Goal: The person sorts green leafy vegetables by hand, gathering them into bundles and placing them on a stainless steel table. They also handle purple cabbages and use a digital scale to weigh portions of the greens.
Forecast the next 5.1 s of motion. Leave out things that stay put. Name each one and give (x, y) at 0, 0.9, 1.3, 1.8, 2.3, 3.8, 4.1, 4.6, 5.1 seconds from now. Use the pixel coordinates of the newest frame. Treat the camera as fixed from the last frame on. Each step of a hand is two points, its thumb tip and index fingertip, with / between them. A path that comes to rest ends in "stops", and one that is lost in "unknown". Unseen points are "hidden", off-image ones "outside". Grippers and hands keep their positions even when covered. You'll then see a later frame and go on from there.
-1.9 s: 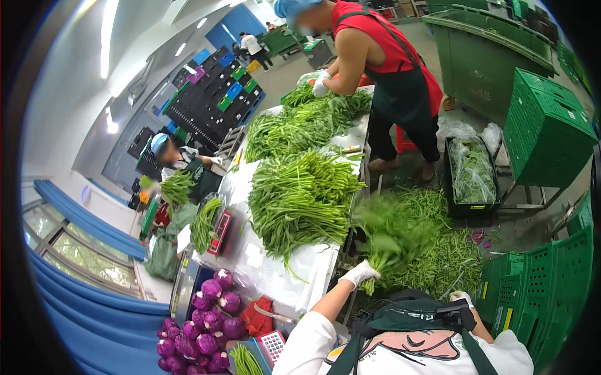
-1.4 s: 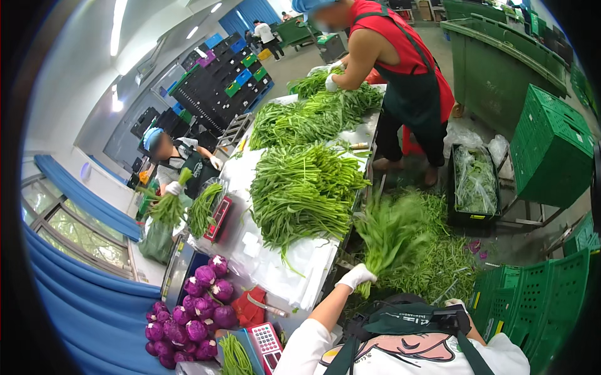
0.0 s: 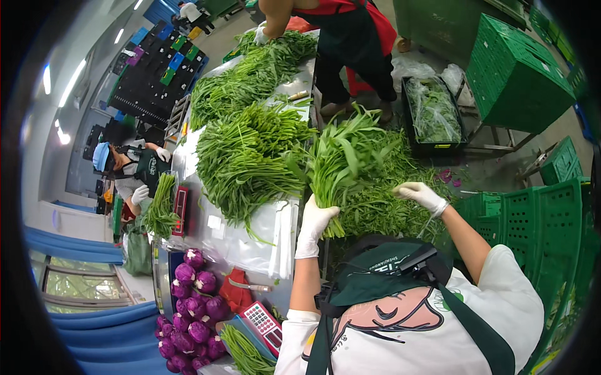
large bunch of water spinach: (336, 169) (377, 156) (363, 155) (366, 164) (356, 186) (390, 148) (373, 172) (398, 163) (344, 183)
left hand: (336, 208)/(330, 193) (363, 207)/(348, 177) (355, 196)/(352, 181) (369, 193)/(364, 173) (366, 190)/(364, 173) (313, 212)/(325, 208) (314, 177)/(337, 162) (336, 200)/(350, 196) (303, 187)/(321, 167)
right hand: (400, 191)/(396, 190) (361, 166)/(360, 165) (362, 201)/(350, 193) (375, 204)/(364, 189) (376, 201)/(345, 140) (419, 136)/(411, 119) (422, 174)/(416, 160) (420, 147)/(410, 136) (389, 176)/(377, 163)

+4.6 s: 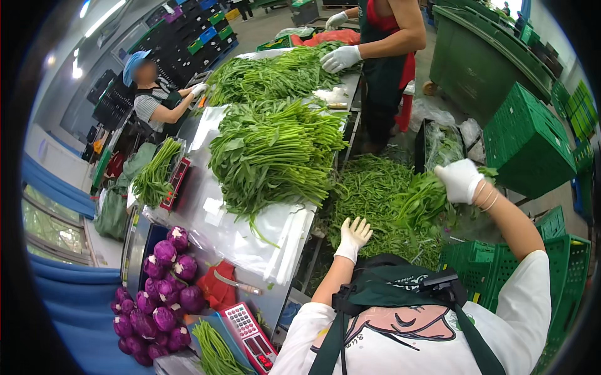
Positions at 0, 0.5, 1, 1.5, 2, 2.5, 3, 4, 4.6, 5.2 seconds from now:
large bunch of water spinach: (430, 195) (370, 202) (412, 183) (410, 149) (396, 181) (429, 198) (424, 191) (417, 192) stops
left hand: (346, 218)/(359, 217) (325, 197)/(347, 182) (392, 215)/(384, 191) (366, 208)/(369, 200) (334, 204)/(347, 192) (280, 205)/(282, 205) (269, 230)/(268, 220) (322, 236)/(321, 247) (371, 198)/(370, 190) (341, 199)/(350, 198)
right hand: (452, 186)/(446, 174) (417, 205)/(408, 191) (434, 168)/(423, 154) (437, 135)/(426, 113) (442, 156)/(427, 139) (461, 183)/(455, 170) (455, 181)/(448, 167) (459, 173)/(447, 154) (446, 189)/(434, 174) (449, 181)/(437, 165)

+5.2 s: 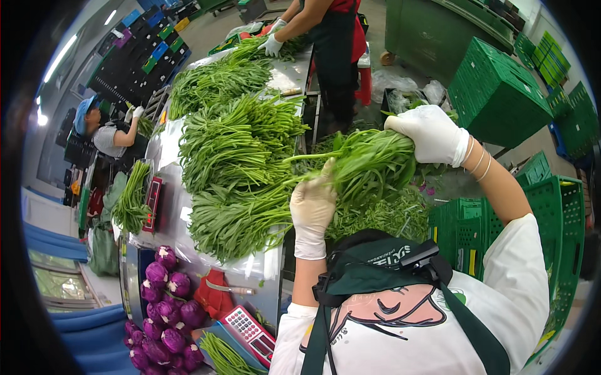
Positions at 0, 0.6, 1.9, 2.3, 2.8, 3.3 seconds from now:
large bunch of water spinach: (376, 161) (376, 150) (381, 166) (395, 142) (388, 144) (395, 167)
left hand: (305, 181)/(313, 178) (344, 165)/(335, 159) (348, 212)/(344, 190) (362, 205)/(353, 190) (344, 185)/(345, 187) (343, 170)/(343, 170)
right hand: (411, 141)/(395, 127) (414, 133)/(397, 117) (426, 138)/(412, 120) (426, 124)/(413, 109) (427, 128)/(417, 110) (429, 147)/(418, 129)

